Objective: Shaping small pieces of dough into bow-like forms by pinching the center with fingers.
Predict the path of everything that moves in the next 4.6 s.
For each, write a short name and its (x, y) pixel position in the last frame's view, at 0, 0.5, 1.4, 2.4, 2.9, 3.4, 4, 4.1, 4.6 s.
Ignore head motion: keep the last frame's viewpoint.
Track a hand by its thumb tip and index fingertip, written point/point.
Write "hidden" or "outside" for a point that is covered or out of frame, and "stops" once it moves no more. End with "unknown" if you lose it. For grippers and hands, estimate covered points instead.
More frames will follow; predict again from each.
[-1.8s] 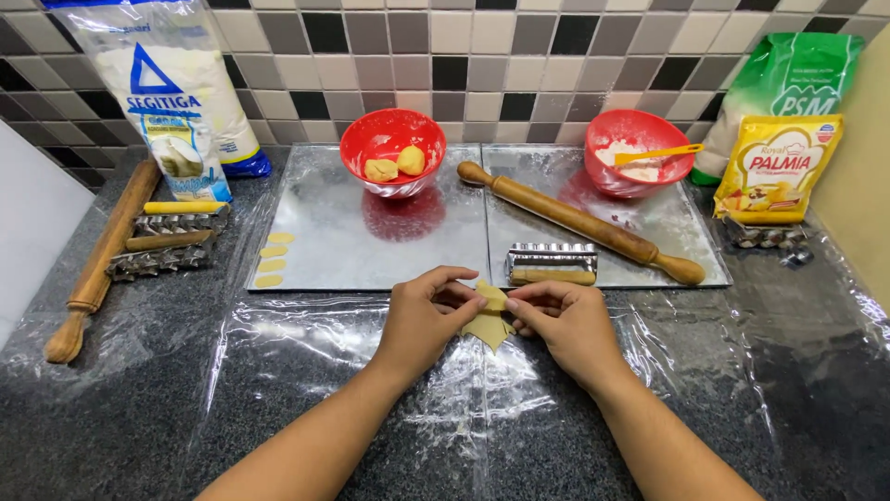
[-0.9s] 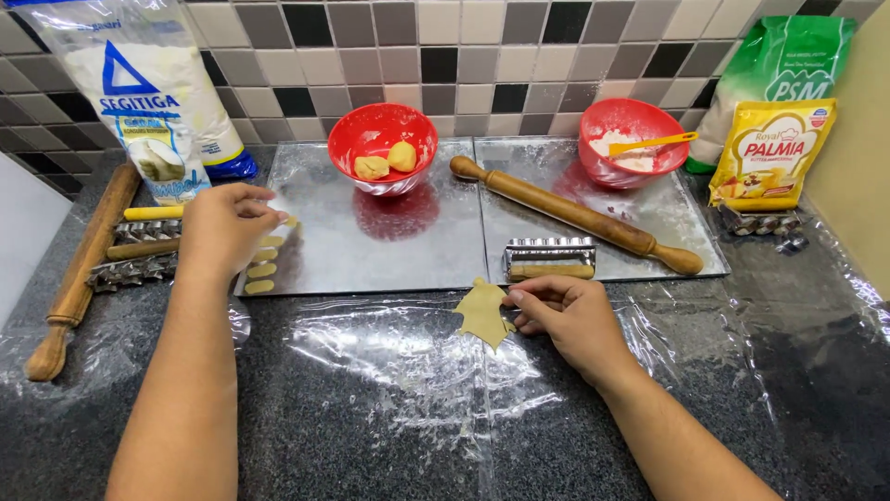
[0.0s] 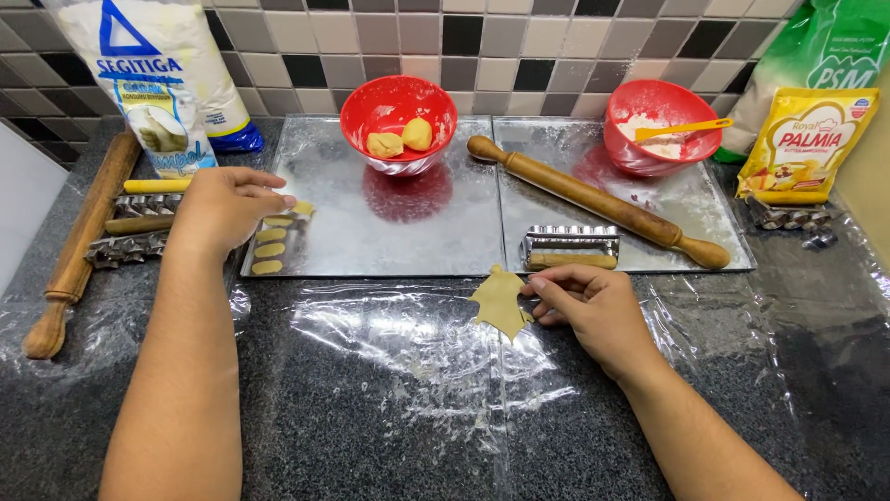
flat yellow dough sheet: (501, 302) (501, 302) (501, 302) (508, 303) (506, 304) (508, 307) (514, 353) stops
left hand: (286, 207)/(286, 189) (266, 202)/(254, 185) (380, 188)/(377, 184) (498, 289)/(493, 265) (490, 290)/(498, 260) (506, 296)/(509, 296) (517, 333)/(508, 320) (517, 303)/(506, 282) (497, 276)/(499, 269)
right hand: (534, 283)/(532, 277) (534, 282)/(532, 277) (532, 286)/(532, 278) (540, 292)/(539, 276) (518, 292)/(533, 262) (525, 333)/(510, 289) (540, 298)/(540, 272) (538, 295)/(541, 264) (531, 291)/(534, 282)

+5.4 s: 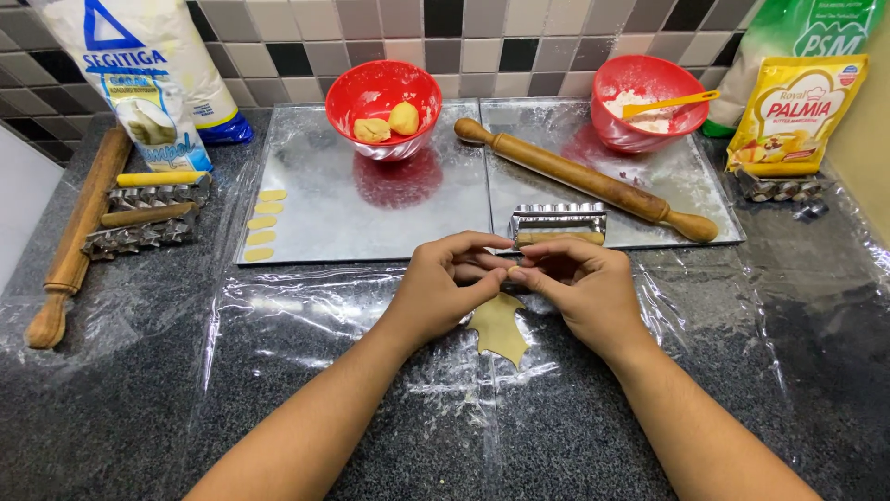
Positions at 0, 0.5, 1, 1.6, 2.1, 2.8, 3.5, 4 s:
flat yellow dough sheet: (498, 327) (498, 327) (498, 327) (498, 327) (498, 327) (506, 287) (498, 305) (503, 308)
tiny dough ball: (506, 274) (512, 272) (511, 266) hidden hidden hidden (473, 245) (473, 245)
left hand: (504, 278)/(511, 246) (509, 270)/(502, 240) (510, 270)/(509, 240) (512, 276)/(505, 231) (476, 250)/(478, 225) (506, 293)/(505, 255) (492, 295)/(510, 260) (501, 312)/(525, 283)
right hand: (511, 272)/(522, 248) (512, 276)/(513, 268) (521, 267)/(519, 266) (512, 277)/(509, 260) (517, 287)/(510, 249) (536, 280)/(535, 239) (527, 280)/(526, 250) (549, 246)/(540, 227)

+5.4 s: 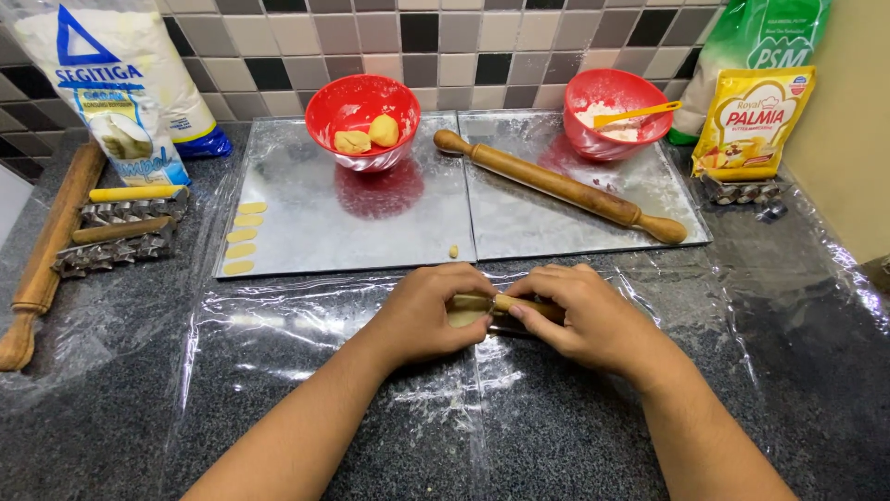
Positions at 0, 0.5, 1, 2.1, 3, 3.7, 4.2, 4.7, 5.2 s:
metal cutter with wooden handle: (528, 312) (526, 311) (525, 313) (529, 233) stops
small oval dough piece: hidden hidden hidden (497, 318) (495, 322) (510, 299) (503, 300) (512, 277) (497, 276)
left hand: (488, 322)/(498, 297) (487, 321)/(498, 298) (485, 320)/(497, 299) (486, 308)/(490, 296) (484, 296)/(482, 290) (491, 311)/(490, 305) (490, 311)/(489, 305) (487, 309)/(491, 297) (494, 301)/(492, 296)
right hand: (511, 313)/(502, 304) (509, 309)/(500, 299) (499, 307)/(510, 309) (517, 254)/(509, 243) (498, 322)/(497, 315) (504, 309)/(495, 286) (502, 308)/(502, 309) (518, 281)/(515, 276) (502, 284)/(499, 271)

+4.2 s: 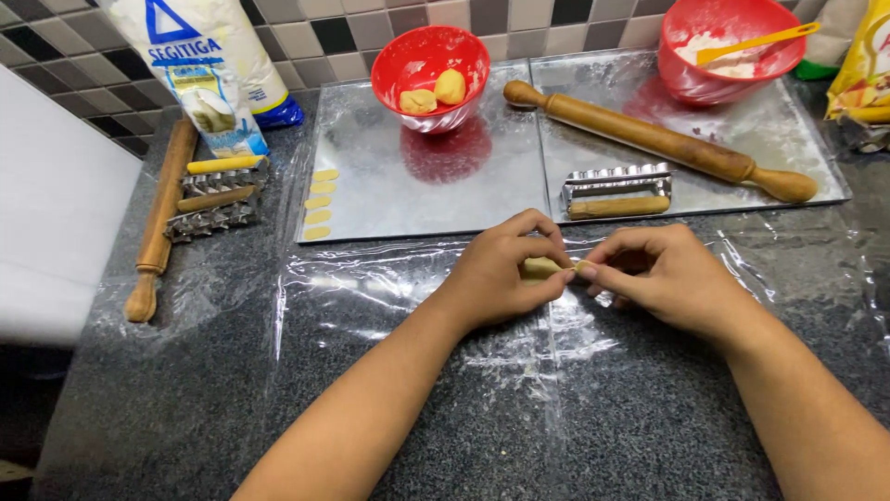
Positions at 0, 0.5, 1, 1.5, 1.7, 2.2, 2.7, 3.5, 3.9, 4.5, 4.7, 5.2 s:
small oval dough piece: (583, 266) (595, 242) (578, 240) (580, 251) (583, 251) (596, 248) (608, 229) (573, 247) (534, 220) (376, 175) (368, 159) (337, 159)
left hand: (569, 277)/(568, 271) (566, 276)/(571, 263) (574, 267)/(572, 262) (574, 267)/(574, 263) (574, 269)/(573, 263) (575, 264)/(578, 251) (573, 271)/(575, 267) (561, 249)/(548, 211) (528, 235)/(521, 185) (363, 180)/(360, 137) (357, 160)/(350, 130) (331, 159)/(308, 135)
right hand: (581, 275)/(581, 276) (602, 246)/(598, 241) (583, 249)/(579, 235) (584, 255)/(577, 244) (583, 253)/(577, 244) (595, 247)/(589, 241) (610, 229)/(605, 227) (582, 250)/(582, 229) (576, 246)/(582, 228) (580, 246)/(584, 235) (581, 244)/(585, 234) (578, 244)/(580, 241)

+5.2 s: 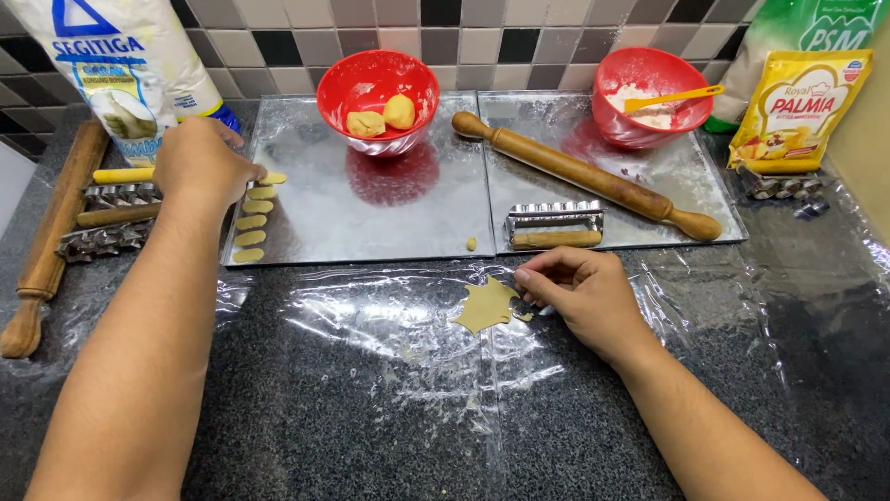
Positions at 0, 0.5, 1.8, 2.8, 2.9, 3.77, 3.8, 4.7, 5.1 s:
tiny dough ball: (471, 244) (471, 244) hidden (507, 277) (512, 276) (512, 275) (512, 277) (510, 270) (508, 268)
thin dough scrap: (524, 316) (524, 316) (520, 321) (512, 284) (515, 286) hidden hidden hidden hidden
left hand: (266, 176)/(240, 149) (260, 176)/(234, 149) (470, 255)/(473, 248) (508, 280)/(503, 242) (512, 280)/(508, 241) (514, 286)/(515, 235) (516, 288)/(516, 234) (501, 279)/(506, 228) (506, 276)/(508, 236)
right hand: (519, 276)/(520, 274) (517, 276)/(519, 275) (517, 335)/(514, 320) (523, 297)/(527, 284) (524, 289)/(530, 277) (516, 279)/(520, 256) (516, 279)/(520, 254) (516, 274)/(512, 266) (507, 280)/(503, 271)

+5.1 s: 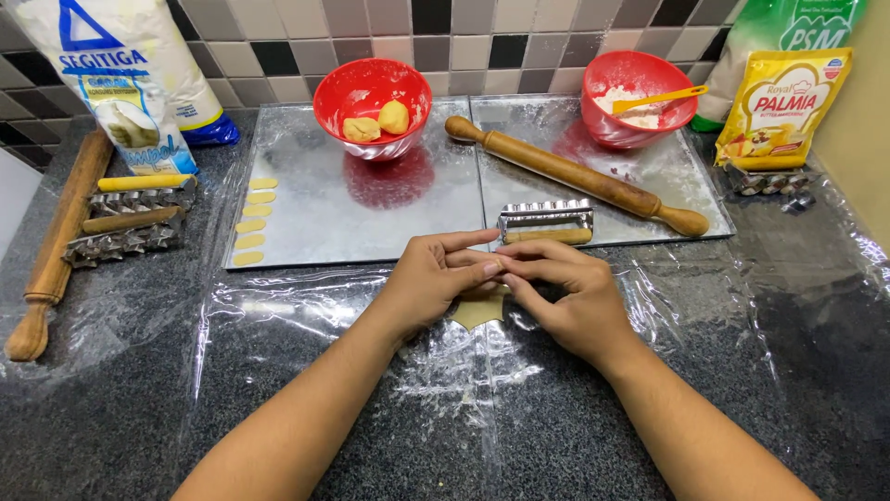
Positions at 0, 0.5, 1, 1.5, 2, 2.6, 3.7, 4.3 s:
flat yellow dough sheet: (477, 309) (477, 309) (477, 309) (477, 309) (508, 275) (509, 279) (491, 300) (497, 316)
tiny dough ball: (501, 265) (499, 262) (495, 253) (477, 248) hidden hidden hidden hidden
left hand: (499, 272)/(501, 234) (498, 271)/(499, 241) (499, 259)/(497, 240) (466, 247)/(480, 229) (500, 280)/(498, 238) (500, 279)/(487, 222) (504, 320)/(511, 234) (504, 313)/(512, 252)
right hand: (500, 275)/(496, 267) (504, 276)/(500, 261) (508, 269)/(504, 239) (495, 295)/(490, 252) (529, 265)/(538, 233) (519, 274)/(524, 232) (511, 299)/(509, 258) (515, 318)/(503, 296)

